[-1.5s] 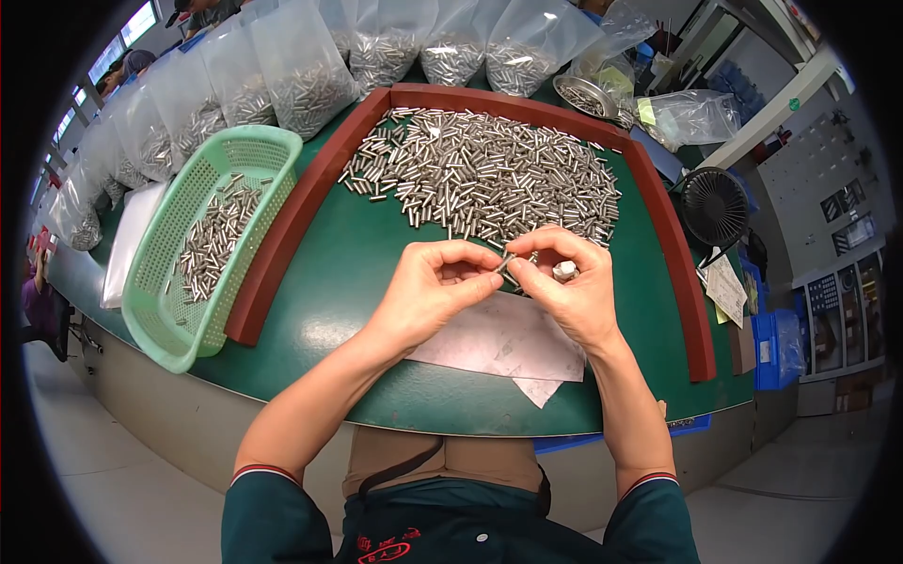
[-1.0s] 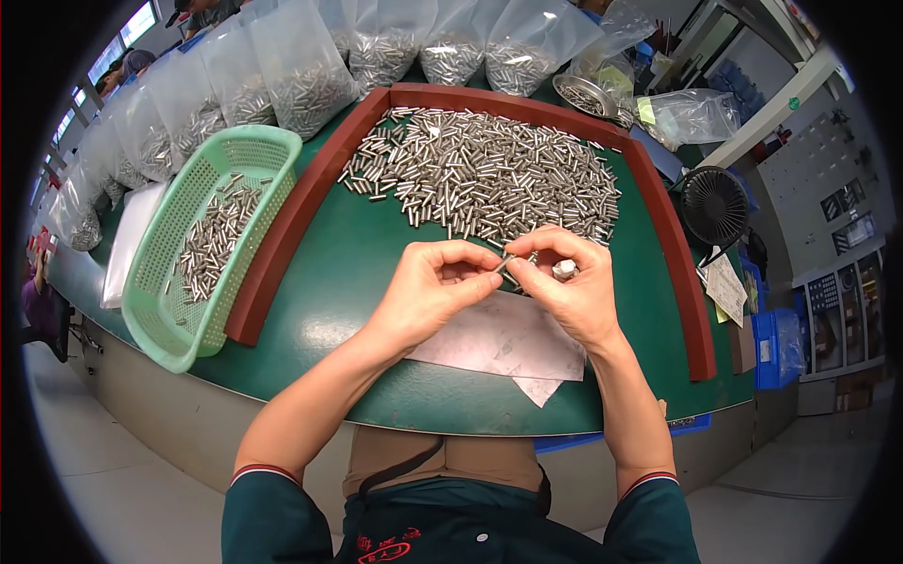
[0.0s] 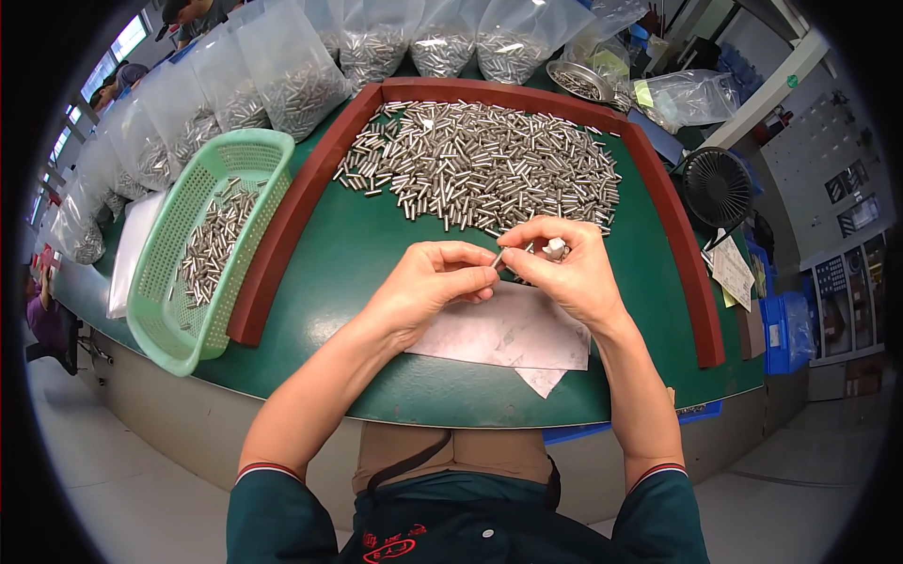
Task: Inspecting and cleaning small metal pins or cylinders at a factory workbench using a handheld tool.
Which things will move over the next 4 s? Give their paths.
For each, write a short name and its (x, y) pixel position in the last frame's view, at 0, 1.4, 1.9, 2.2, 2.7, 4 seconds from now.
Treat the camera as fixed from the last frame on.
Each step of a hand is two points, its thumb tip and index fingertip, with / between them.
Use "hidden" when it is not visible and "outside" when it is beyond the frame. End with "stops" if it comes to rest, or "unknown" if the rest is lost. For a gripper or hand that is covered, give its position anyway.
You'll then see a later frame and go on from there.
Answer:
metal scraper with white-wrapped handle: (555, 250) (548, 250) (556, 243) (560, 244) (524, 294) (516, 289)
small steel pin: (498, 258) (494, 264) (501, 260) (504, 260) (505, 325) (501, 325)
small steel pin: (492, 268) (490, 272) (494, 269) (497, 269) (480, 290) (475, 298)
left hand: (488, 272)/(491, 268) (486, 279)/(486, 270) (487, 280)/(493, 263) (488, 279)/(492, 263) (470, 295)/(469, 286) (464, 298)/(458, 292)
right hand: (507, 258)/(501, 245) (512, 259)/(503, 249) (509, 256)/(505, 250) (511, 257)/(510, 253) (514, 314)/(514, 304) (571, 212)/(560, 263)

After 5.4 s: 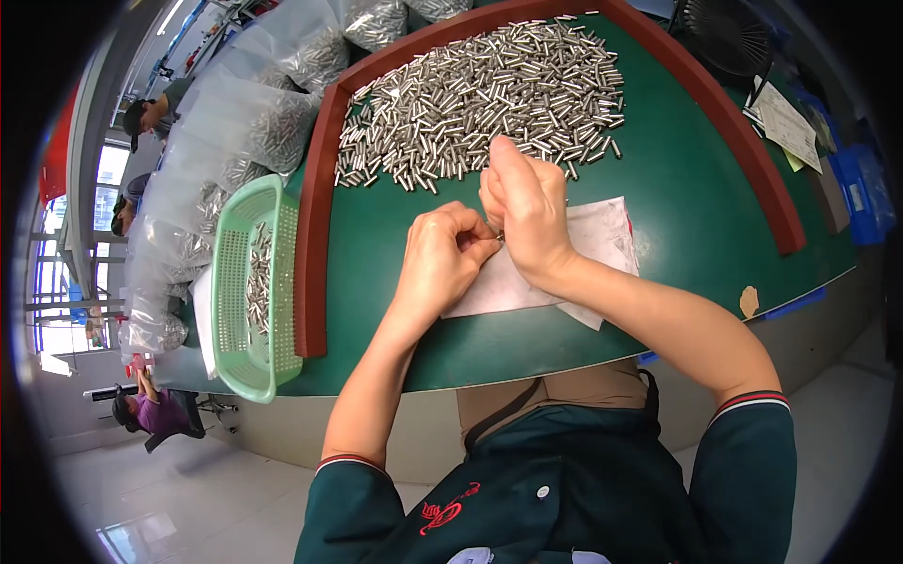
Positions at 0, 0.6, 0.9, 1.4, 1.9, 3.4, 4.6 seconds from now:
metal scraper with white-wrapped handle: (502, 231) (644, 224) (555, 247) (556, 146) (569, 149) (553, 144) (554, 142)
small steel pin: (499, 240) (495, 215) (493, 201) (489, 175) (495, 176) stops
left hand: (488, 243)/(478, 240) (485, 238)/(479, 233) (490, 242)/(483, 239) (473, 182)/(485, 175) (481, 186)/(493, 179) stops
right hand: (497, 141)/(512, 203) (534, 252)/(548, 234) (540, 265)/(544, 246) (497, 161)/(495, 147) (508, 164)/(505, 150) (493, 165)/(495, 157) (496, 166)/(496, 159)

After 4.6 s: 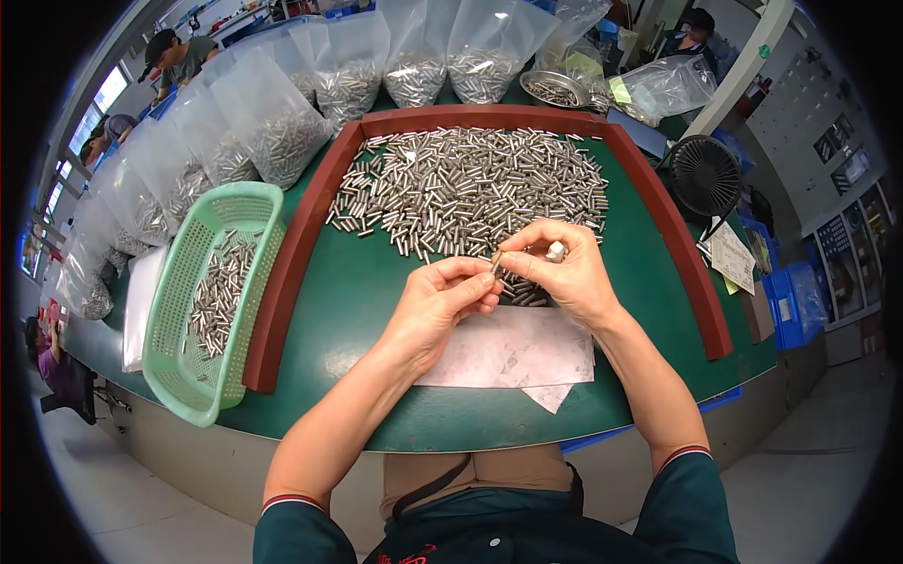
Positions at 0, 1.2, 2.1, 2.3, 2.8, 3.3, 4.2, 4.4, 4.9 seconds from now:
metal scraper with white-wrapped handle: (556, 252) (554, 253) (543, 247) (536, 245) (556, 256) (562, 266) (537, 284) (615, 341) (739, 352)
small steel pin: (497, 262) (495, 264) (490, 272) (487, 272) (496, 267) (499, 262) (499, 270) (590, 290) (719, 325)
small steel pin: (492, 272) hidden (487, 282) (481, 282) (491, 276) (491, 270) (489, 271) (533, 299) (714, 309)
right hand: (503, 261)/(502, 254) (501, 263)/(500, 254) (493, 261)/(492, 253) (490, 260)/(489, 254) (503, 263)/(503, 256) (505, 266)/(507, 259) (516, 282)/(516, 272) (603, 326)/(605, 318) (721, 332)/(725, 328)

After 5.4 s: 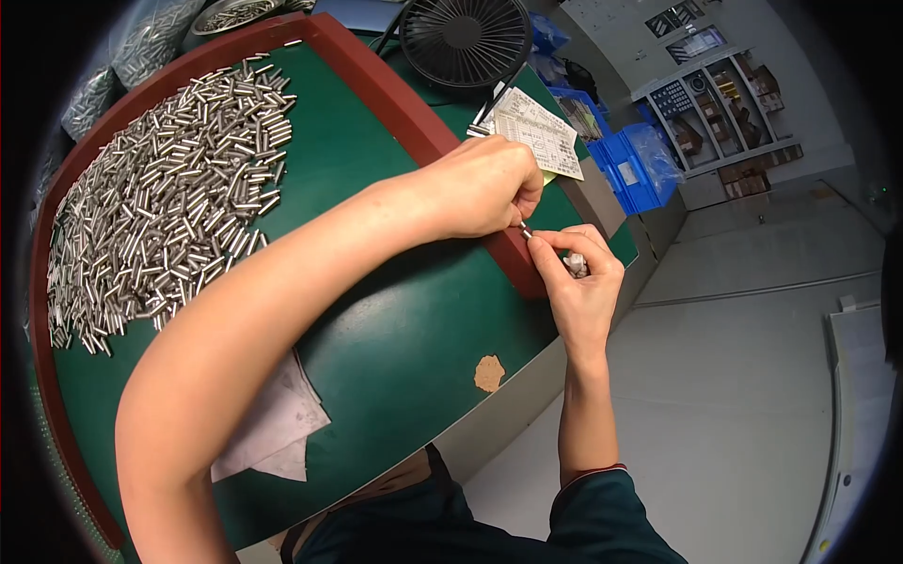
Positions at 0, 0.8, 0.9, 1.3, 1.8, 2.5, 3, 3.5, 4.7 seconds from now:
metal scraper with white-wrapped handle: (574, 264) (577, 258) (579, 254) (578, 257) (574, 257) (593, 315) (591, 315) (592, 313) (599, 321)
small steel pin: (528, 233) (530, 232) (531, 231) (530, 231) (529, 232) (556, 284) (553, 283) (553, 281) (562, 287)
small steel pin: (522, 224) (525, 226) (524, 225) (523, 225) (523, 227) (548, 278) (551, 279) (552, 278) hidden
left hand: (513, 218)/(508, 208) (513, 214)/(513, 209) (511, 215)/(513, 209) (512, 216)/(513, 210) (511, 217)/(510, 211) (536, 265)/(529, 260) (539, 264)/(533, 265) (540, 268)/(536, 269) (537, 270)/(539, 262)
right hand: (532, 245)/(538, 239) (533, 243)/(537, 239) (535, 242)/(539, 238) (533, 243)/(538, 240) (533, 242)/(538, 241) (559, 295)/(562, 289) (556, 293)/(560, 290) (557, 291)/(559, 288) (563, 297)/(567, 291)

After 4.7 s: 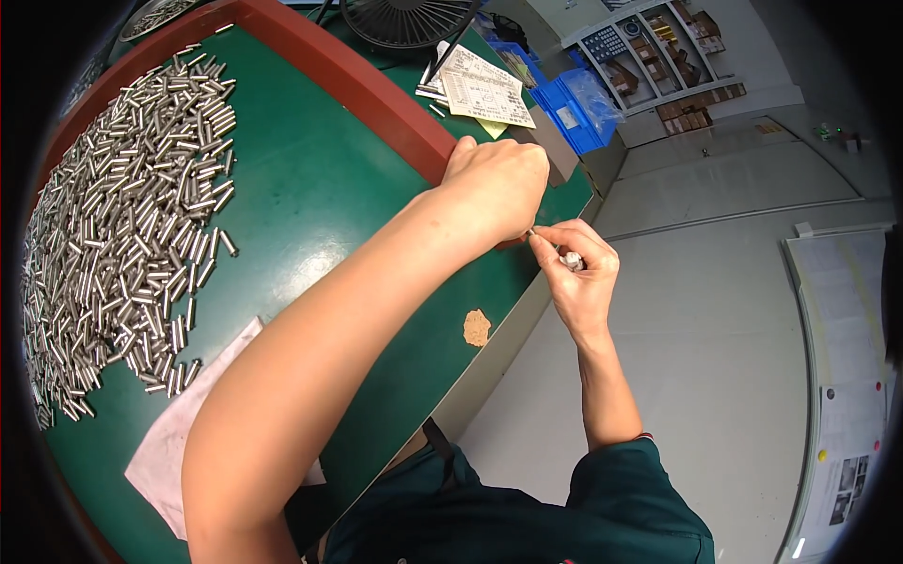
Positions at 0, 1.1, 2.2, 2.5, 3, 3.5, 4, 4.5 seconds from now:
metal scraper with white-wrapped handle: (571, 261) (557, 251) (529, 244) (532, 244) (534, 240) (540, 243) (551, 246) (560, 246)

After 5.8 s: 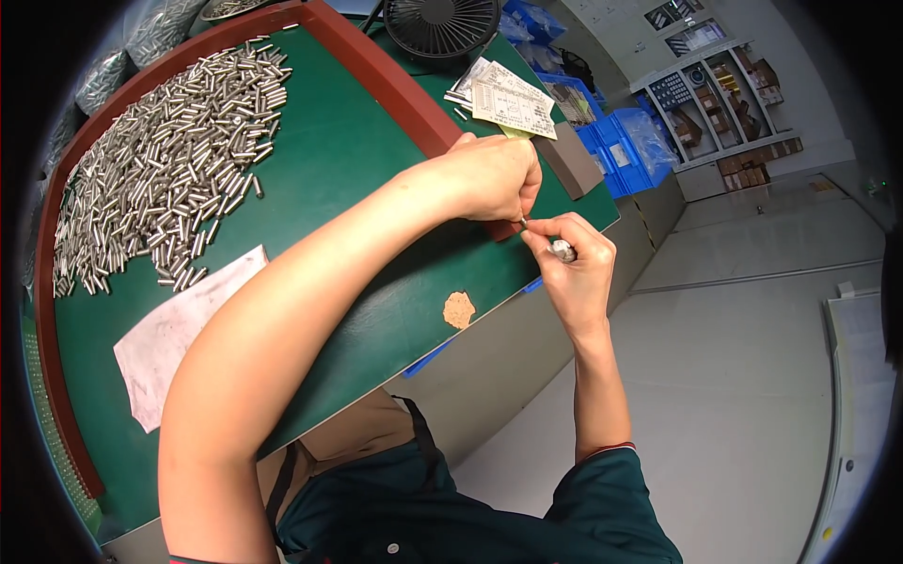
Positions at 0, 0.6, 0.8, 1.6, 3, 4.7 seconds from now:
metal scraper with white-wrapped handle: (562, 250) (561, 246) (561, 246) (588, 243) (87, 110) (110, 195)
small steel pin: (525, 224) (523, 222) (523, 222) (538, 204) hidden hidden
small steel pin: (522, 219) hidden hidden (527, 194) hidden hidden
right hand: (528, 234)/(534, 227) (527, 232)/(530, 220) (527, 234)/(531, 223) (536, 217)/(541, 206) unknown

